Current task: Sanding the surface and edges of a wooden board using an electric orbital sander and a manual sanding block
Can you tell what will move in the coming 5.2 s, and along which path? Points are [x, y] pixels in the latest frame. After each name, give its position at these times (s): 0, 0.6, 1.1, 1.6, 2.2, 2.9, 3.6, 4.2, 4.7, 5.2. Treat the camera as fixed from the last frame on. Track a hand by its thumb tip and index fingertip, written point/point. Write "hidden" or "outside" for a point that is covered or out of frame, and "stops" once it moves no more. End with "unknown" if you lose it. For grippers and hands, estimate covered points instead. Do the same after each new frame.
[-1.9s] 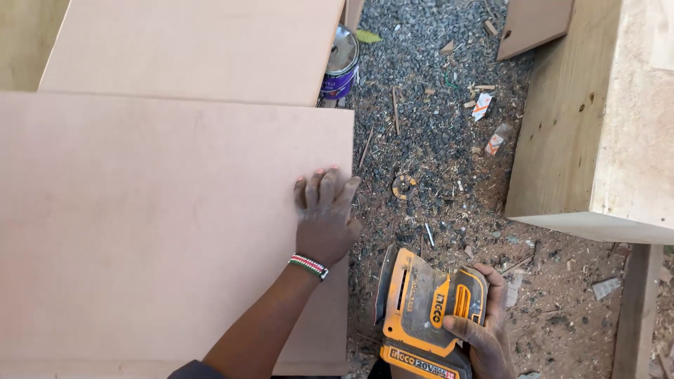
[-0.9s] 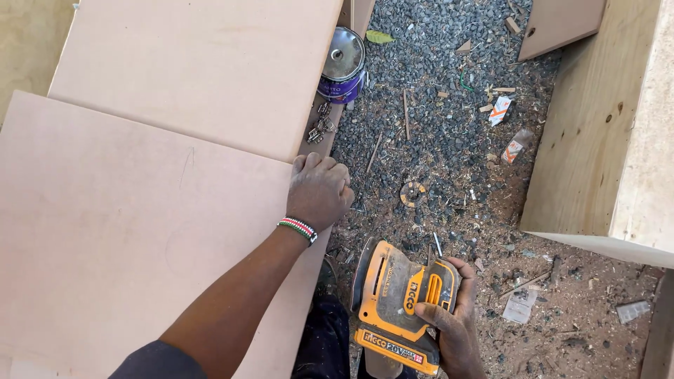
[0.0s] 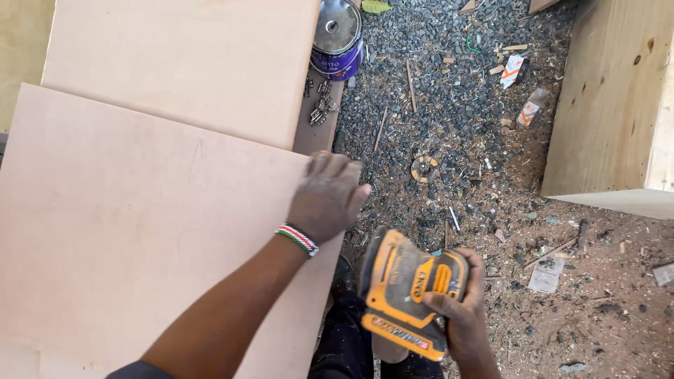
orange and grey cordless orbital sander: [413, 288] [397, 288] [356, 264] [358, 266] [394, 283] [415, 290] [408, 300] [416, 305] [420, 307] [412, 303]
left hand: [368, 188]/[359, 169] [326, 164]/[313, 129] [295, 191]/[292, 156] [325, 159]/[322, 133] [358, 177]/[344, 138] [349, 170]/[346, 128] [342, 186]/[342, 142] [352, 145]/[336, 138] [360, 144]/[345, 151] [355, 174]/[346, 135]
right hand: [425, 297]/[452, 257] [398, 310]/[441, 255] [364, 284]/[395, 221] [362, 288]/[402, 223] [393, 305]/[445, 255] [414, 313]/[473, 267] [409, 321]/[461, 269] [417, 325]/[471, 273] [420, 324]/[473, 276] [413, 322]/[467, 273]

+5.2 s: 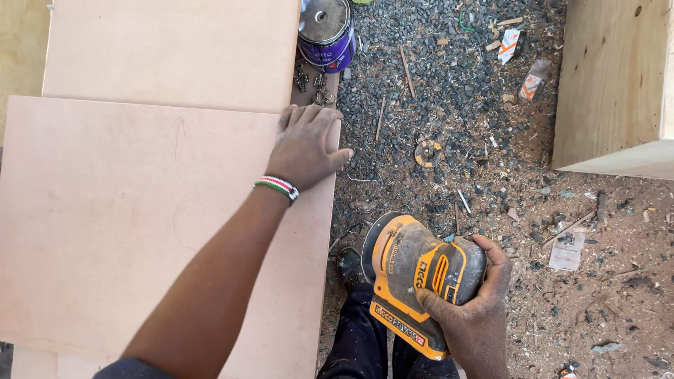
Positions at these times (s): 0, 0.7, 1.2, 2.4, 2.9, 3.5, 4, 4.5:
orange and grey cordless orbital sander: [420, 276] [414, 271] [369, 264] [372, 253] [373, 244] [369, 260] [375, 194] [377, 209]
left hand: [352, 154]/[340, 115] [341, 191]/[319, 146] [297, 167]/[262, 132] [298, 169]/[262, 134] [300, 171]/[264, 136] [308, 177]/[264, 138] [313, 175]/[270, 135] [313, 177]/[271, 137]
right hand: [422, 295]/[475, 240] [418, 289]/[471, 236] [378, 279]/[414, 226] [384, 260]/[416, 213] [383, 250]/[407, 206] [376, 257]/[388, 219] [384, 177]/[378, 165] [380, 199]/[392, 165]

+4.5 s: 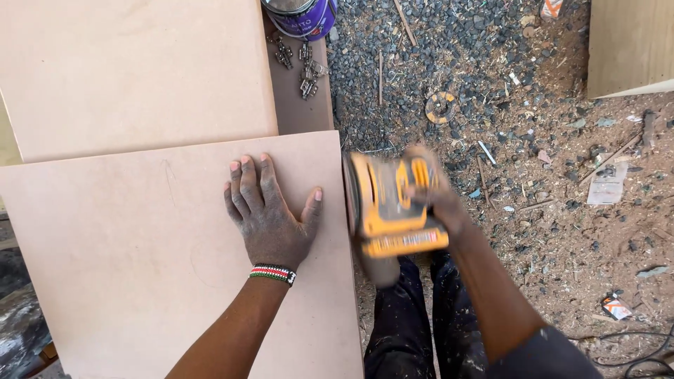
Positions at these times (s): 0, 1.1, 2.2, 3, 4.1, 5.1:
orange and grey cordless orbital sander: [395, 203] [372, 145] [394, 152] [400, 272] [399, 299] [388, 228]
left hand: [320, 189]/[265, 157] [303, 185]/[272, 155] [318, 189]/[285, 155] [316, 191]/[282, 156] [315, 195]/[281, 161] [320, 196]/[284, 161]
right hand: [396, 195]/[403, 148] [376, 162]/[408, 73] [400, 157]/[426, 93] [412, 278]/[424, 212] [411, 305]/[423, 247] [395, 208]/[379, 193]

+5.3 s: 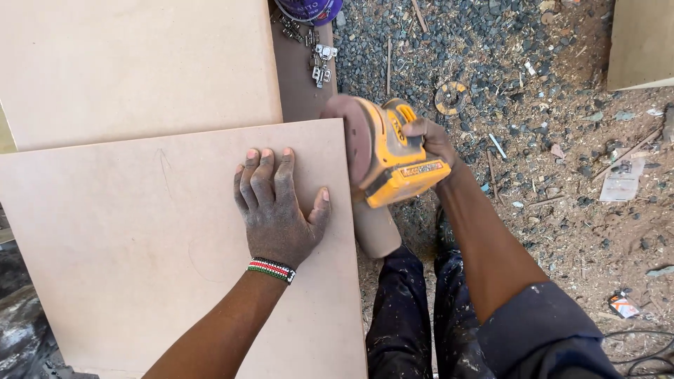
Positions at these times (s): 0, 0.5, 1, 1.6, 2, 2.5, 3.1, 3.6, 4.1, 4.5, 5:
orange and grey cordless orbital sander: [384, 151] [404, 273] [407, 207] [383, 137] [380, 322] [399, 183] [404, 293] [401, 289] [386, 173] [404, 276] [393, 240]
left hand: [322, 188]/[286, 153] [317, 190]/[286, 157] [311, 182]/[288, 153] [291, 192]/[279, 156] [260, 193]/[258, 152] [329, 261]/[300, 228] [333, 269]/[307, 230] [333, 269]/[306, 229] [339, 275]/[307, 234] [330, 269]/[305, 231] [310, 262]/[307, 231]
right hand: [399, 133]/[388, 117] [419, 279]/[429, 224] [422, 213]/[442, 137] [397, 148]/[426, 46] [407, 348]/[406, 313] [410, 200]/[436, 111] [415, 308]/[433, 233] [398, 291]/[394, 238] [399, 161]/[392, 147] [417, 281]/[419, 225] [402, 262]/[432, 170]

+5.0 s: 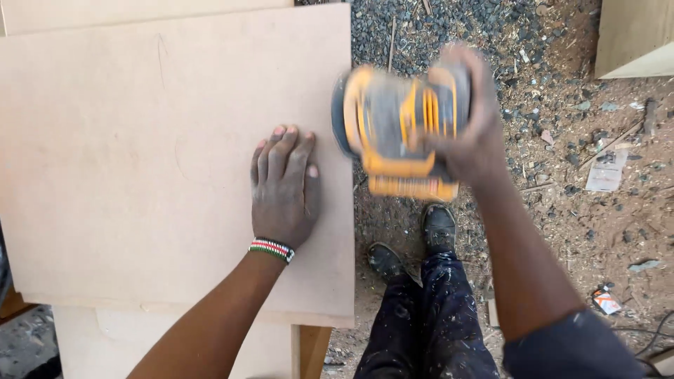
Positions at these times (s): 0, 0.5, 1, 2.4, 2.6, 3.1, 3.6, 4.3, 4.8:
orange and grey cordless orbital sander: [402, 126] [381, 311] [402, 114] [397, 248] [394, 146] [384, 297] [398, 156] [399, 169] [398, 302]
left hand: [310, 167]/[309, 134] [284, 168]/[295, 135] [319, 167]/[311, 133] [326, 175]/[309, 143] [330, 175]/[311, 142] [331, 178]/[311, 146] [331, 171]/[311, 139] [328, 169]/[311, 139] [313, 160]/[296, 147]
right hand: [411, 140]/[447, 52] [380, 359]/[409, 298] [418, 122]/[446, 55] [416, 250]/[419, 195] [405, 142]/[408, 108] [390, 268]/[375, 273] [409, 151]/[420, 107] [404, 171]/[426, 112] [404, 316]/[424, 245]

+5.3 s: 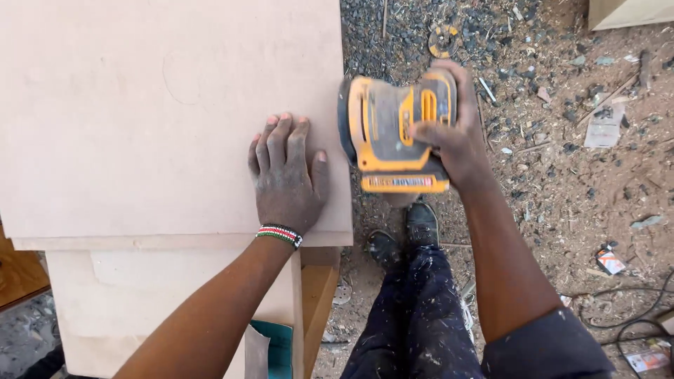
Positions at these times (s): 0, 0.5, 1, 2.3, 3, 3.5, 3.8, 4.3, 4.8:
orange and grey cordless orbital sander: [398, 131] [390, 252] [369, 139] [392, 224] [401, 208] [397, 130] [399, 152] outside [394, 198]
left hand: [319, 154]/[304, 121] [297, 158]/[304, 129] [291, 155]/[296, 124] [336, 164]/[308, 130] [318, 153]/[308, 125] [301, 29]/[296, 42] outside outside outside
right hand: [415, 129]/[427, 77] [403, 275]/[430, 219] [377, 161]/[390, 74] [398, 209]/[387, 197] [415, 205]/[425, 160] [410, 119]/[425, 76] [413, 140]/[425, 106] outside [394, 173]/[378, 182]

